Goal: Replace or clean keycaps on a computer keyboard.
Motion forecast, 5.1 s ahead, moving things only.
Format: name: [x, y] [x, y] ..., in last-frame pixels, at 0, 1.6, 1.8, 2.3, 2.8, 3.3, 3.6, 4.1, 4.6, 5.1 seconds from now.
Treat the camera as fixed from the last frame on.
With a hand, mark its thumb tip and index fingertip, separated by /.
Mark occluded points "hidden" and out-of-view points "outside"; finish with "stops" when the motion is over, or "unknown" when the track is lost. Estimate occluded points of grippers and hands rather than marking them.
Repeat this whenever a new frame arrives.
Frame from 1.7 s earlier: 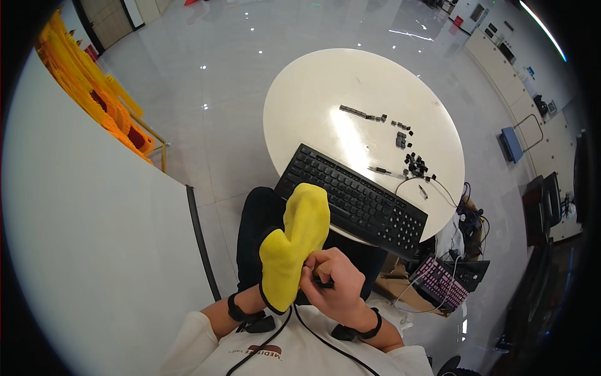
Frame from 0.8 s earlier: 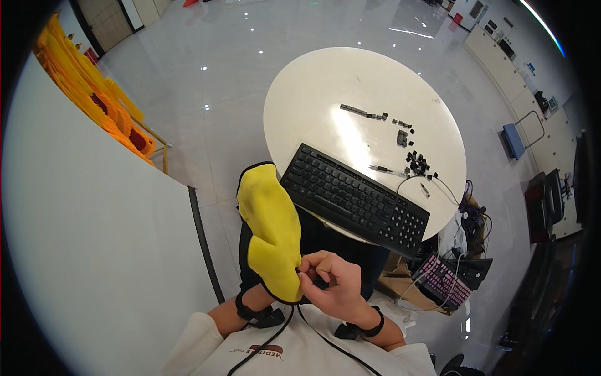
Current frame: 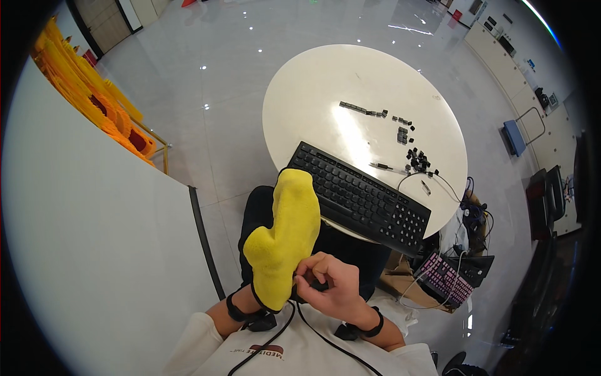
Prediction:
yellow cleaning cloth: [284, 237] [280, 237] [283, 239] [287, 242] [286, 242] [243, 244] [232, 246] [240, 245] [245, 246] [244, 246]
black keycap: [295, 274] [298, 262] [296, 265] [298, 267] [300, 267] [331, 155] [324, 155] stops
left hand: [311, 274]/[314, 238] [285, 226]/[290, 200] [289, 229]/[296, 202] [294, 229]/[309, 204] [294, 224]/[309, 203] [267, 238]/[280, 205] [245, 237]/[263, 210] [252, 239]/[269, 213] [248, 235]/[266, 215] [251, 239]/[265, 218]
right hand: [297, 277]/[320, 279] [302, 266]/[303, 261] [301, 270]/[299, 265] [301, 272]/[303, 267] [305, 271]/[307, 267] [336, 159]/[336, 155] [328, 158]/[327, 154] stops

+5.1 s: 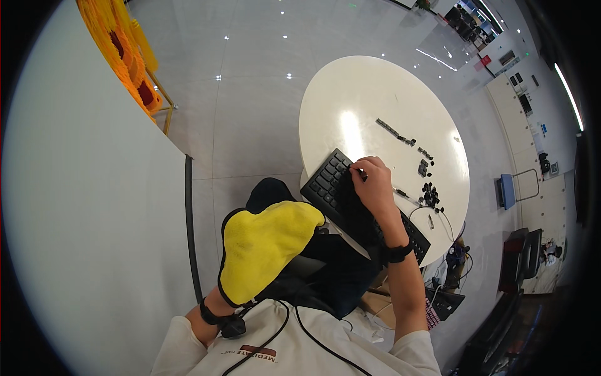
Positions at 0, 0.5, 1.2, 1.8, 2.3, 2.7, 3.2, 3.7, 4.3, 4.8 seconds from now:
left hand: [273, 241]/[290, 221] [276, 244]/[290, 223] [286, 244]/[291, 221] [293, 238]/[295, 217] [293, 237]/[297, 219] [295, 237]/[300, 221] [297, 236]/[304, 223] [306, 238]/[317, 227] [296, 244]/[305, 226] [289, 252]/[294, 228]
right hand: [353, 170]/[353, 166] [353, 171]/[352, 168] [354, 170]/[353, 168] [353, 169]/[354, 166] [352, 170]/[353, 166] [352, 169]/[352, 165] [354, 171]/[349, 168] [357, 179]/[351, 171] [380, 130]/[385, 118] [378, 125]/[379, 123]

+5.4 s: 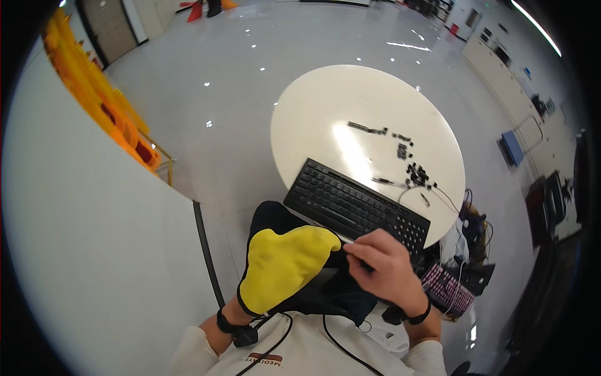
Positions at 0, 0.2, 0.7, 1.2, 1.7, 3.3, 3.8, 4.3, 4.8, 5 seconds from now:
yellow cleaning cloth: [282, 265] [308, 268] [310, 265] [300, 261] [300, 258] [304, 252] [300, 250] [299, 249] stops
black keycap: [345, 247] [349, 278] [325, 284] [317, 277] [316, 277] [322, 266] [322, 265] [315, 272] [312, 277] [311, 279]
left hand: [321, 267]/[334, 239] [341, 275]/[359, 248] [329, 279]/[337, 254] [314, 269]/[322, 253] [316, 260]/[324, 250] [313, 257]/[321, 240] [312, 257]/[319, 239] [316, 261]/[322, 243] [309, 258]/[315, 239] [310, 258]/[316, 239]
right hand: [351, 257]/[349, 246] [341, 284]/[340, 274] [314, 290]/[318, 282] [308, 284]/[312, 276] [306, 283]/[316, 280] [310, 275]/[323, 277] [311, 273]/[327, 277] [305, 279]/[323, 282] [302, 285]/[320, 288] [301, 285]/[320, 289]

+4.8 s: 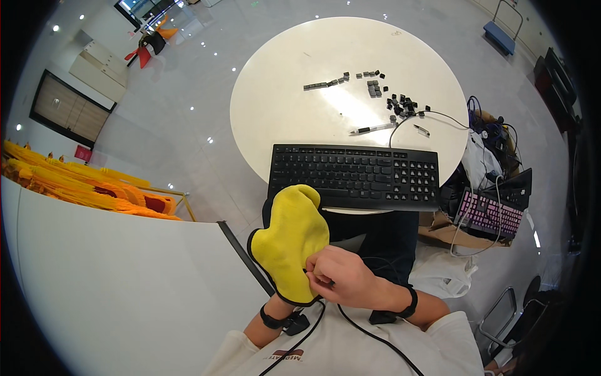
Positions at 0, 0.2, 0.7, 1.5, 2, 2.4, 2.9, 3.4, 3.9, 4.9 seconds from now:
yellow cleaning cloth: [291, 243] [291, 241] [296, 244] [293, 242] [292, 241] [290, 242] [289, 240] [287, 240] [262, 253] [252, 254]
black keycap: [305, 271] [306, 273] [306, 249] [307, 246] [301, 261] [298, 257] [302, 254] [301, 257] [319, 153] [314, 149]
left hand: [306, 247]/[311, 224] [307, 247]/[311, 223] [310, 244]/[313, 219] [306, 242]/[309, 218] [300, 245]/[301, 220] [298, 245]/[300, 220] [298, 245]/[298, 220] [297, 237]/[297, 212] [274, 237]/[261, 209] [264, 238]/[250, 212]
right hand: [309, 277]/[324, 277] [309, 277]/[325, 277] [310, 252]/[334, 256] [309, 253]/[326, 258] [304, 266]/[318, 268] [302, 260]/[304, 256] [307, 261]/[308, 255] [307, 261]/[306, 255] [322, 156]/[322, 150] [317, 150]/[315, 146]

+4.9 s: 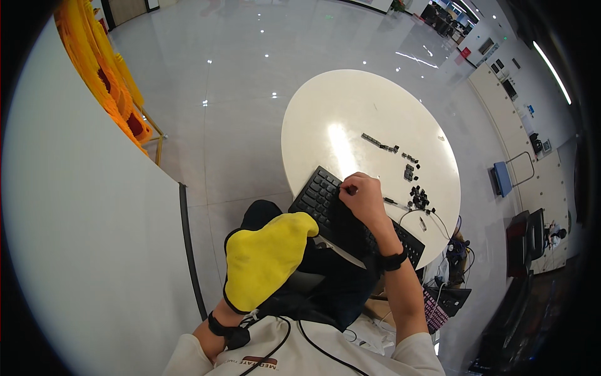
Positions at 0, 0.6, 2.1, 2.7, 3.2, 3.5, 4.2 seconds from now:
yellow cleaning cloth: [263, 258] [262, 259] [266, 263] [256, 266] [256, 267] [265, 271] [311, 276]
black keycap: [363, 135] [363, 135] [363, 135] [363, 135] [363, 133] [351, 168] [317, 295]
left hand: [286, 249]/[280, 217] [285, 250]/[278, 218] [290, 258]/[283, 227] [282, 264]/[275, 234] [281, 266]/[275, 236] [296, 274]/[294, 243] [333, 294]/[341, 266]
right hand: [342, 191]/[342, 186] [342, 192]/[342, 186] [345, 186]/[345, 184] [364, 142]/[368, 130] [362, 137]/[363, 131] [348, 175]/[348, 167] [311, 296]/[314, 289]

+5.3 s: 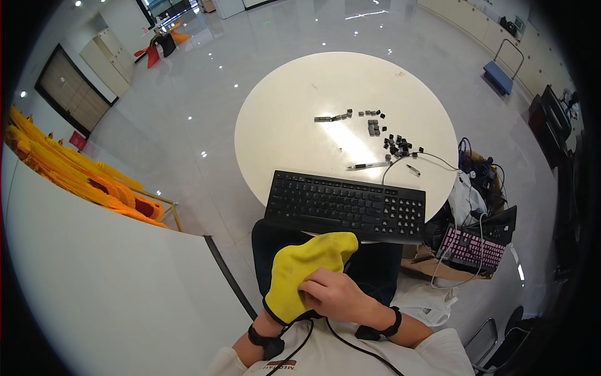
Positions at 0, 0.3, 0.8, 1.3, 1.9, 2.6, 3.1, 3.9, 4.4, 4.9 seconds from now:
black keycap: [300, 290] [300, 289] [302, 279] [304, 275] [308, 278] [304, 282] [305, 282] [304, 284] [299, 285] [294, 293]
left hand: [321, 278]/[323, 253] [312, 274]/[318, 255] [323, 279]/[321, 254] [320, 271]/[326, 247] [327, 270]/[335, 246] [329, 272]/[337, 248] [326, 270]/[334, 248] [321, 272]/[327, 249] [317, 271]/[326, 251] [308, 257]/[323, 244]
right hand: [307, 295]/[303, 289] [305, 296]/[304, 289] [305, 288]/[310, 281] [304, 284]/[312, 280] [308, 285]/[316, 280] [306, 291]/[314, 283] [306, 289]/[313, 282] [306, 290]/[311, 284] [299, 293]/[305, 287] [294, 297]/[301, 290]

